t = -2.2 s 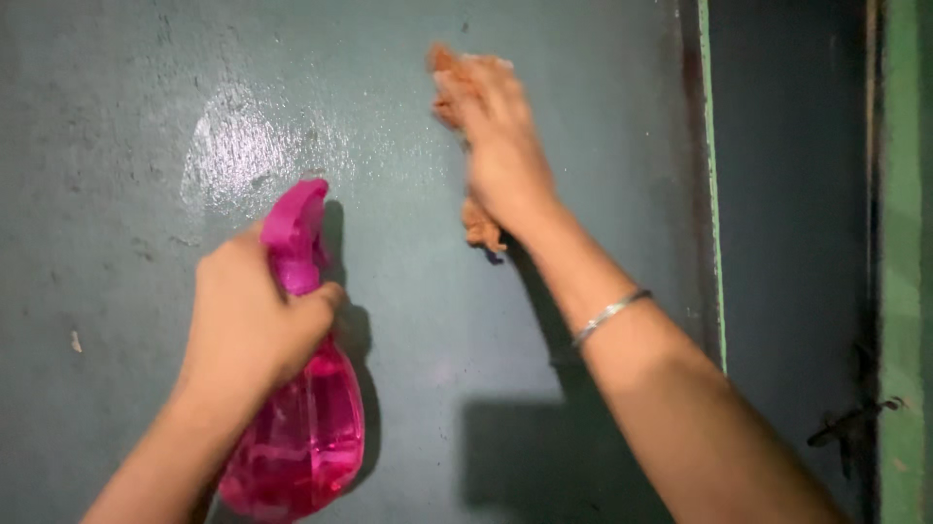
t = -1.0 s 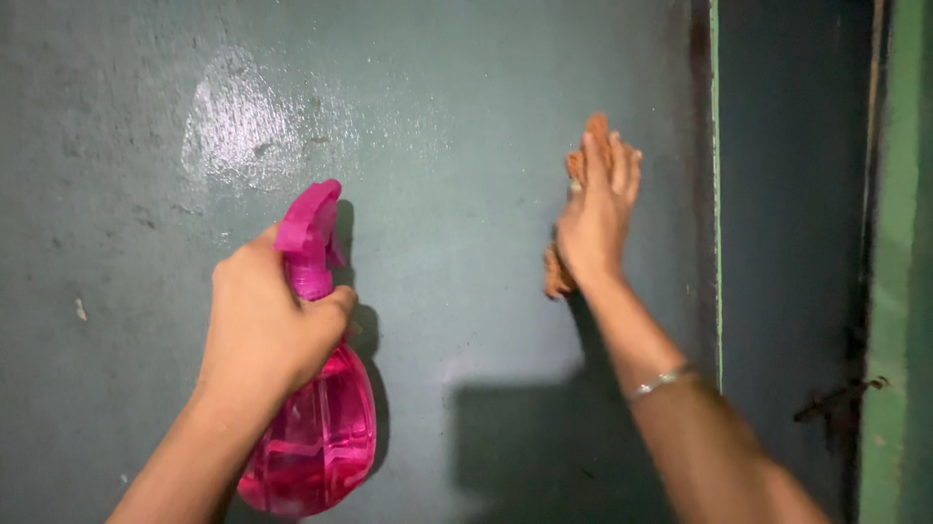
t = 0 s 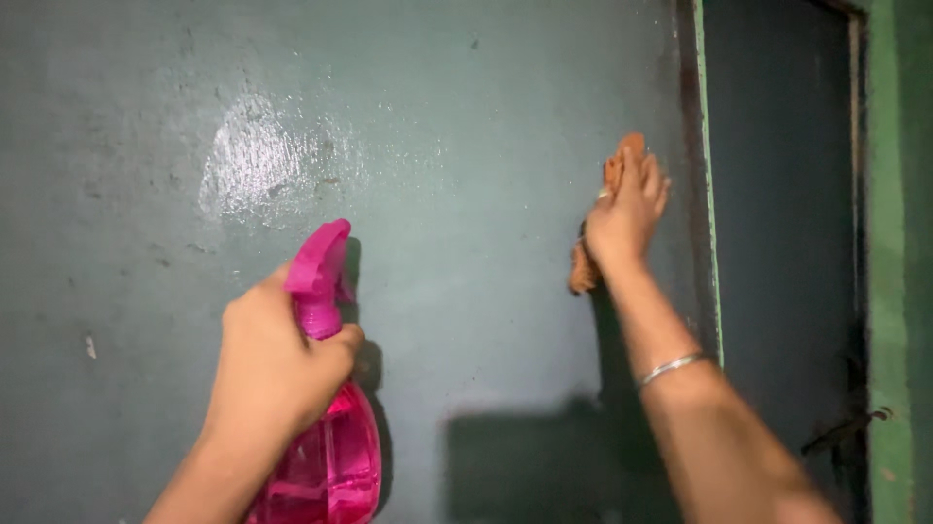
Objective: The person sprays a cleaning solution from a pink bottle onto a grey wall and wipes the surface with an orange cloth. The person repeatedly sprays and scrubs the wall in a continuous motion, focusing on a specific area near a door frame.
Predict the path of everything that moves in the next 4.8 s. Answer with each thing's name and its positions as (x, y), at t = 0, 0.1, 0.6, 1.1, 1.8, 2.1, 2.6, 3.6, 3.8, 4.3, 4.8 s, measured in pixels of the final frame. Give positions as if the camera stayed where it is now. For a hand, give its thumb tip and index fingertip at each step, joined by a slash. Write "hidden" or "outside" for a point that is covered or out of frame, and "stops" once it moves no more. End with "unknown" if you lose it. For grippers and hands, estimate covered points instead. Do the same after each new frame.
pink spray bottle: (324, 405) (326, 404) (326, 406) (324, 408) (317, 402) (319, 399) (328, 401) (327, 410) (325, 414) (332, 475) outside
orange cloth: (605, 208) (582, 204) (394, 279) (573, 230) (560, 134) (593, 153) (346, 90) (496, 259) (405, 390) (616, 311) (466, 415)
left hand: (346, 328)/(328, 292) (346, 327)/(328, 289) (350, 329)/(331, 292) (345, 329)/(325, 297) (339, 333)/(318, 300) (341, 330)/(324, 299) (350, 332)/(329, 292) (350, 334)/(328, 294) (348, 335)/(329, 296) (359, 408)/(345, 356) (399, 486)/(392, 422)
right hand: (605, 194)/(624, 142) (577, 199)/(600, 141) (429, 333)/(375, 266) (571, 228)/(578, 170) (566, 92)/(572, 76) (603, 114)/(614, 80) (379, 123)/(327, 65) (496, 282)/(483, 219) (405, 417)/(372, 365) (620, 308)/(621, 254) (482, 440)/(447, 397)

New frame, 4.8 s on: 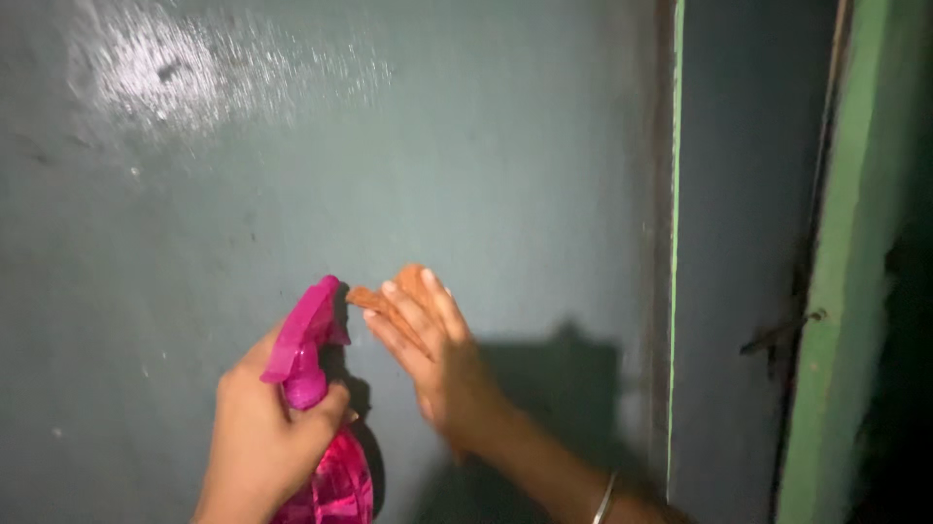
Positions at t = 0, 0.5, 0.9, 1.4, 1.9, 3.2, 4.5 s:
pink spray bottle: (318, 426) (318, 465) (288, 457) (242, 295) (267, 254) (259, 239) (254, 256)
orange cloth: (408, 317) (500, 206) (414, 382) (441, 57) (424, 63) (552, 20) (379, 136)
left hand: (335, 383)/(326, 324) (334, 402)/(329, 335) (308, 388)/(295, 318) (265, 226)/(228, 136) (281, 189)/(235, 81) (283, 162)/(226, 80) (274, 174)/(233, 93)
right hand: (426, 341)/(386, 300) (493, 221)/(481, 162) (425, 409)/(380, 374) (449, 57)/outside (433, 79)/(404, 31) outside (404, 166)/(354, 98)

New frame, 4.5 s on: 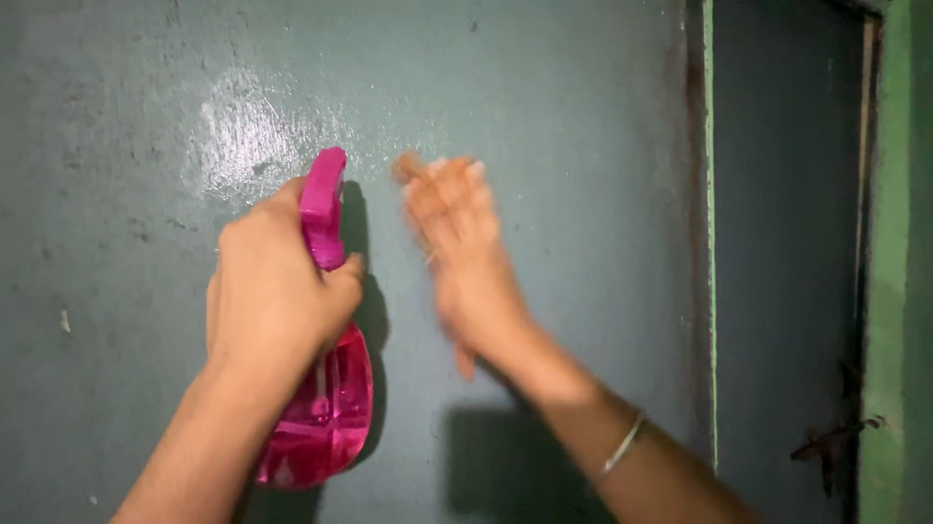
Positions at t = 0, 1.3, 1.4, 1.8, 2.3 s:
pink spray bottle: (321, 335) (322, 339) (324, 331) (319, 332) (363, 369)
orange cloth: (437, 226) (459, 281) (470, 231) (537, 175) (498, 318)
left hand: (349, 261)/(325, 191) (351, 267)/(331, 185) (352, 267)/(335, 193) (348, 268)/(334, 201) (390, 303)/(373, 237)
right hand: (457, 252)/(420, 193) (474, 315)/(423, 266) (499, 282)/(444, 212) (547, 187)/(533, 121) (508, 335)/(476, 292)

